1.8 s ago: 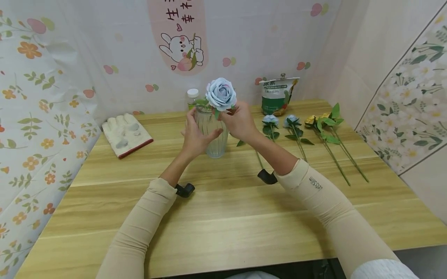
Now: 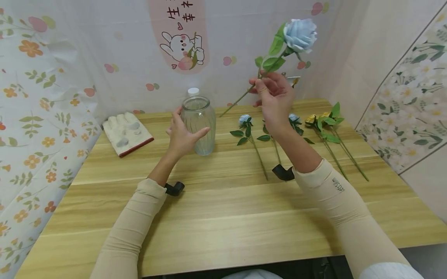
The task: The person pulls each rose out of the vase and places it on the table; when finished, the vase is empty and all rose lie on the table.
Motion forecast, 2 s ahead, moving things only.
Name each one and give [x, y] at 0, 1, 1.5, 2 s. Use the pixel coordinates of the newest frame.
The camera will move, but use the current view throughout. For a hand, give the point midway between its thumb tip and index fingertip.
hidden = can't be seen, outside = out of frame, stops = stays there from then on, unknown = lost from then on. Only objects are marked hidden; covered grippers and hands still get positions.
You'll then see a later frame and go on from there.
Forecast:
light blue rose with stem: [269, 67] [227, 138] [223, 143] [223, 145]
right hand: [256, 78] [227, 134] [223, 139] [224, 142]

